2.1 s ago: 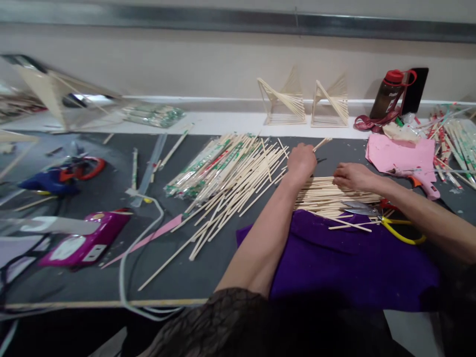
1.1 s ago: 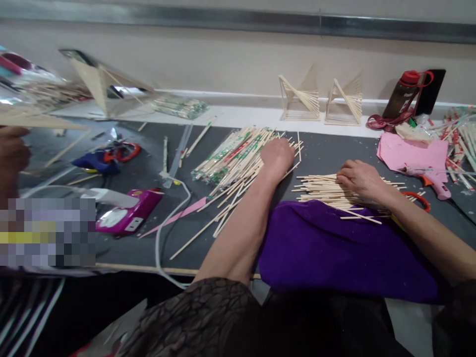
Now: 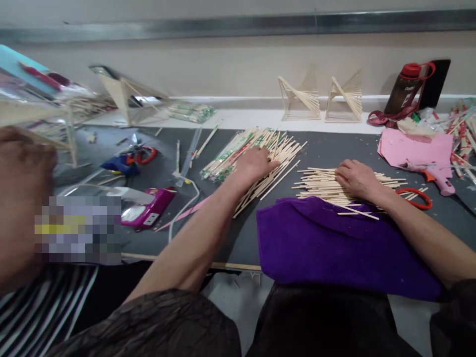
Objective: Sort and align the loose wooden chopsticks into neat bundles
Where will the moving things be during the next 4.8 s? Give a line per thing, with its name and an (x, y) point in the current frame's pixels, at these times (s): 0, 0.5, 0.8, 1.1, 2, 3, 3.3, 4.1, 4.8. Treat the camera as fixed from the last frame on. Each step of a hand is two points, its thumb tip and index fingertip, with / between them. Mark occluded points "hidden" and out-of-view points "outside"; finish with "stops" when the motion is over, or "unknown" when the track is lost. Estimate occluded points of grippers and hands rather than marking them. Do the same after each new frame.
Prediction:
bundle of bare wooden chopsticks: (271, 162) (277, 156) (278, 150) (274, 146) (275, 134) (293, 146) (294, 152) (303, 165) (309, 169)
left hand: (279, 162)/(270, 157) (293, 159)/(282, 152) (287, 158)/(283, 150) (281, 145)/(276, 141) (289, 138)/(287, 131) (292, 128)/(292, 134) (301, 139)/(299, 142) (305, 149)/(306, 150) (314, 149)/(316, 155)
right hand: (338, 175)/(337, 177) (338, 175)/(337, 177) (338, 175)/(337, 177) (338, 175)/(337, 177) (338, 175)/(337, 177) (325, 164)/(322, 165) (351, 144)/(349, 146) (344, 156)/(342, 161) (333, 168)/(334, 174)

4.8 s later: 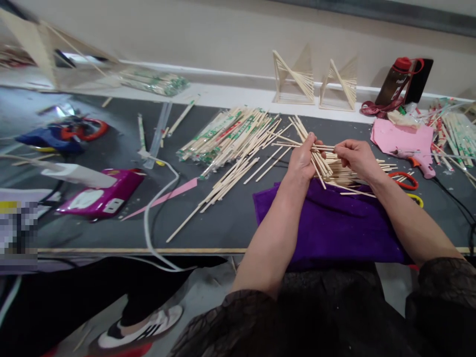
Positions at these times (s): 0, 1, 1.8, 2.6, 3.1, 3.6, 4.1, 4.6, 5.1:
bundle of bare wooden chopsticks: (309, 150) (311, 146) (329, 152) (333, 158) (333, 155) (331, 156) (329, 154) stops
left hand: (314, 131)/(315, 136) (319, 130)/(319, 136) (340, 158)/(339, 154) (345, 162)/(346, 161) (347, 163)/(345, 155) (344, 159)/(342, 155) (343, 158)/(338, 152) stops
right hand: (335, 148)/(335, 155) (333, 154)/(339, 156) (352, 129)/(347, 128) (358, 129)/(356, 130) (354, 132)/(356, 140) (349, 141)/(347, 136) (352, 137)/(353, 137) (350, 141)/(349, 141) (352, 144)/(348, 149)

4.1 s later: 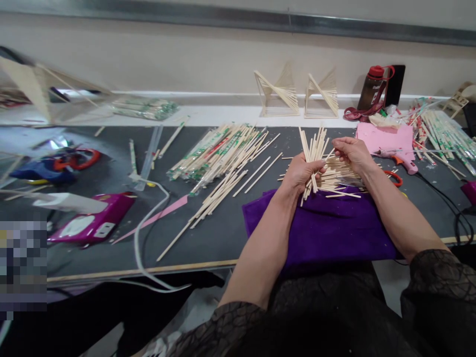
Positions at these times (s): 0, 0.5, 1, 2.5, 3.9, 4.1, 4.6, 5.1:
left hand: (326, 163)/(321, 158) (325, 163)/(320, 157) (326, 165)/(320, 159) (326, 161)/(320, 154) (332, 174)/(328, 163) (334, 175)/(330, 166) (332, 171)/(326, 164) (320, 160)/(318, 156)
right hand: (333, 143)/(334, 143) (332, 147)/(331, 146) (335, 149)/(331, 154) (335, 145)/(334, 146) (339, 142)/(336, 150) (334, 144)/(339, 151) (350, 132)/(352, 138) (375, 118)/(378, 125)

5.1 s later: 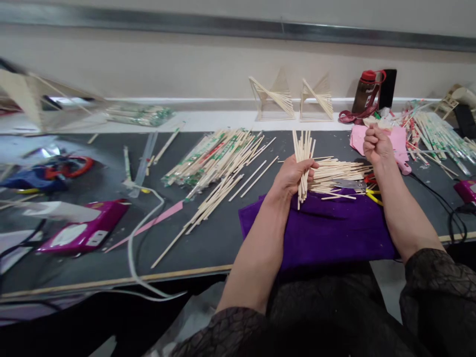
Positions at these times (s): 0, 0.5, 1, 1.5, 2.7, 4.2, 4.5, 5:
bundle of bare wooden chopsticks: (303, 165) (293, 161) (290, 151) (300, 139) (309, 160) hidden (308, 154) (293, 158)
left hand: (316, 163)/(313, 159) (298, 155)/(297, 148) (303, 152)/(296, 136) (311, 155)/(313, 156) (307, 167)/(307, 168) unknown
right hand: (368, 121)/(371, 127) (335, 138)/(338, 142) (319, 153)/(323, 155) (329, 145)/(331, 147) (326, 144)/(327, 145) (334, 151)/(330, 151) (327, 153)/(327, 151) (324, 151)/(322, 152)

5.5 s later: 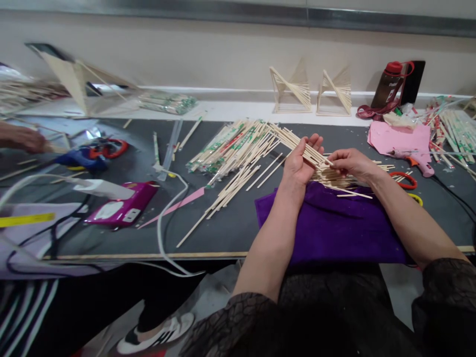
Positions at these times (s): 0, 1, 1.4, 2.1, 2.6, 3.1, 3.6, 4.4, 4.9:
bundle of bare wooden chopsticks: (299, 147) (301, 148) (296, 146) (302, 150) (289, 146) (299, 146) (300, 145) (302, 140) (299, 136)
left hand: (305, 139)/(309, 137) (315, 142)/(310, 142) (313, 140)/(307, 140) (313, 140)/(311, 147) (305, 137)/(301, 144) (313, 141)/(307, 142) (313, 143)/(311, 141) (319, 146)/(315, 145) (317, 145)/(312, 145)
right hand: (329, 166)/(328, 165) (331, 146)/(335, 154) (329, 155)/(332, 159) (325, 165)/(332, 166) (334, 152)/(340, 155) (335, 156)/(337, 162) (330, 165)/(331, 168) (327, 168)/(327, 172) (328, 167)/(325, 170)

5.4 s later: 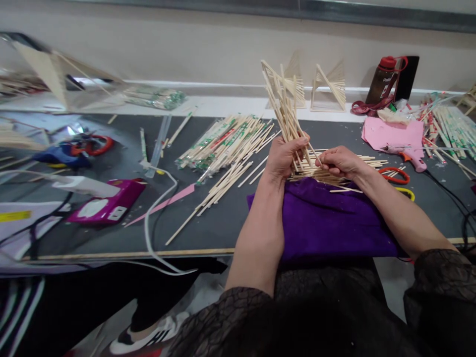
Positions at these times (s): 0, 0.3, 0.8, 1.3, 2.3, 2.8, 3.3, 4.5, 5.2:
bundle of bare wooden chopsticks: (291, 126) (293, 125) (291, 119) (278, 129) (278, 132) (287, 119) (295, 124) (300, 123) (281, 125)
left hand: (310, 141)/(306, 141) (313, 141)/(305, 139) (317, 136)/(313, 134) (295, 123)/(290, 132) (300, 127)/(293, 139) (312, 134)/(305, 139) unknown
right hand: (320, 163)/(319, 166) (319, 161)/(320, 163) (332, 142)/(332, 136) (351, 129)/(354, 133) (321, 154)/(319, 157) (320, 158)/(319, 166) (323, 159)/(321, 168) (316, 162)/(318, 167) (317, 157)/(316, 158)

